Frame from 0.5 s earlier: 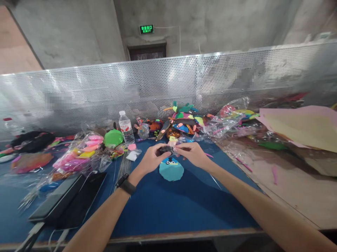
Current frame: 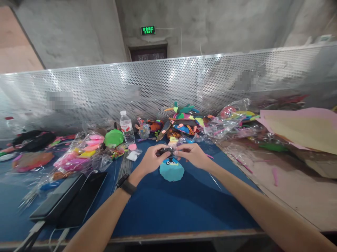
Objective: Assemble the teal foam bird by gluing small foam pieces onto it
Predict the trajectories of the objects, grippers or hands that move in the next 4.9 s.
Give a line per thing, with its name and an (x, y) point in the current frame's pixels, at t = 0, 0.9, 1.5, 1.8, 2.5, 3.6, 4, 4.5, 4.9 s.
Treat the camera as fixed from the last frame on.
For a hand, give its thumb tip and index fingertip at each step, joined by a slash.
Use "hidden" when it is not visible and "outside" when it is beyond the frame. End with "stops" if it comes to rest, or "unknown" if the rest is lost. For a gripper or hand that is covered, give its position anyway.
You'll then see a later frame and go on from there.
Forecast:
black foam lump in plastic wrap: (165, 150) (163, 151) (158, 150) (159, 146) stops
left hand: (171, 153)/(172, 151) (168, 152)/(169, 152) (155, 149)/(155, 154) (154, 149)/(156, 145) (172, 152)/(174, 158) unknown
right hand: (175, 153)/(174, 154) (174, 152)/(170, 151) (178, 146)/(176, 150) (174, 150)/(174, 151) (173, 154)/(170, 154) (173, 156)/(176, 164) (174, 151)/(176, 161) (172, 157)/(170, 158) (173, 156)/(168, 155)

